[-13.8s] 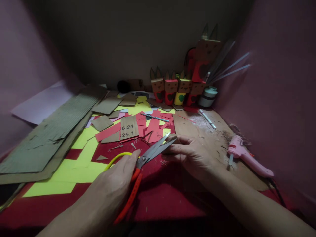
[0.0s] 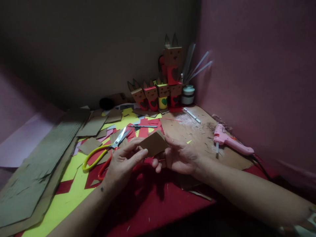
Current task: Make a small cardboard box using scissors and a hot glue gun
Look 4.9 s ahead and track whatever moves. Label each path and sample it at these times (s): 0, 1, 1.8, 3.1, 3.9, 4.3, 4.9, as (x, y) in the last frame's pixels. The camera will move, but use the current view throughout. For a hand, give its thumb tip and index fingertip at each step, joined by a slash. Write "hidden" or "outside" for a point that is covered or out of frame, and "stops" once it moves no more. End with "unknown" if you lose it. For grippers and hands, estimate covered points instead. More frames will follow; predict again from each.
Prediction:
creased corrugated cardboard strip: (153, 144) (155, 154) (140, 154) (148, 179) (145, 175) (155, 167) (153, 165)
creased corrugated cardboard strip: hidden hidden (166, 145) (170, 159) (168, 154) (169, 158) (167, 168)
left hand: (147, 150)/(149, 143) (141, 142)/(144, 140) (138, 142)/(136, 131) (155, 158)/(162, 151) (148, 154)/(150, 146) (156, 151)/(156, 144) (154, 150)/(156, 142)
right hand: (162, 133)/(148, 148) (160, 141)/(148, 158) (172, 146)/(160, 133) (160, 160)/(158, 148) (161, 140)/(153, 133) (160, 139)/(150, 139) (158, 143)/(145, 148)

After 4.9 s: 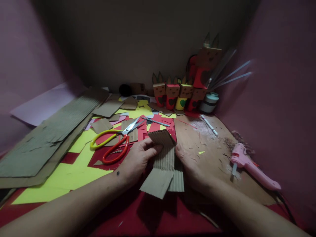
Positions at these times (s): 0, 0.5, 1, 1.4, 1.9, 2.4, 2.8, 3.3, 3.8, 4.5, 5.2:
creased corrugated cardboard strip: (162, 165) (167, 186) (166, 185) (166, 186) (169, 189) (171, 188) (173, 186) (174, 183) (172, 167) (172, 167) (171, 165)
creased corrugated cardboard strip: (177, 172) (179, 190) (174, 184) (172, 186) (175, 189) (178, 189) (181, 186) (181, 184) (176, 168) (173, 167) (173, 165)
left hand: (167, 149)/(169, 141) (173, 161)/(176, 157) (168, 158)/(171, 164) (162, 161)/(164, 168) (160, 164)/(157, 174) (160, 157)/(157, 160) (165, 152)/(165, 159) (165, 151)/(158, 159) (159, 143)/(156, 150) (160, 143)/(156, 149) (167, 160)/(157, 164)
right hand: (176, 143)/(158, 144) (171, 152)/(157, 145) (170, 152)/(159, 146) (168, 157)/(158, 148) (164, 161)/(153, 151) (165, 159)/(153, 148) (165, 162)/(159, 143) (167, 172)/(156, 160) (170, 179)/(157, 172) (171, 180)/(159, 167) (166, 166)/(158, 172)

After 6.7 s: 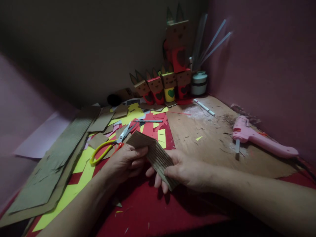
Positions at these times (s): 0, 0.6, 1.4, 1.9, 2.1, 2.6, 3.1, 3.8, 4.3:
creased corrugated cardboard strip: (154, 154) (154, 152) (146, 150) (143, 156) (143, 157) (152, 151) (153, 150) (151, 153) (146, 169)
creased corrugated cardboard strip: (155, 154) (155, 152) (146, 151) (143, 157) (143, 158) (152, 152) (154, 150) (151, 154) (147, 169)
left hand: (149, 149)/(144, 156) (145, 141)/(133, 169) (143, 142)/(145, 150) (144, 150)/(147, 151) (144, 150)/(146, 152) (144, 140)/(136, 163) (148, 142)/(146, 147) (147, 141)/(140, 150) (148, 155)/(144, 156)
right hand: (163, 181)/(150, 176) (154, 178)/(151, 171) (164, 184)/(148, 176) (166, 191)/(143, 161) (165, 192)/(141, 162) (162, 181)/(150, 180) (157, 174)/(150, 174) (157, 149)/(144, 168) (140, 201)/(138, 182)

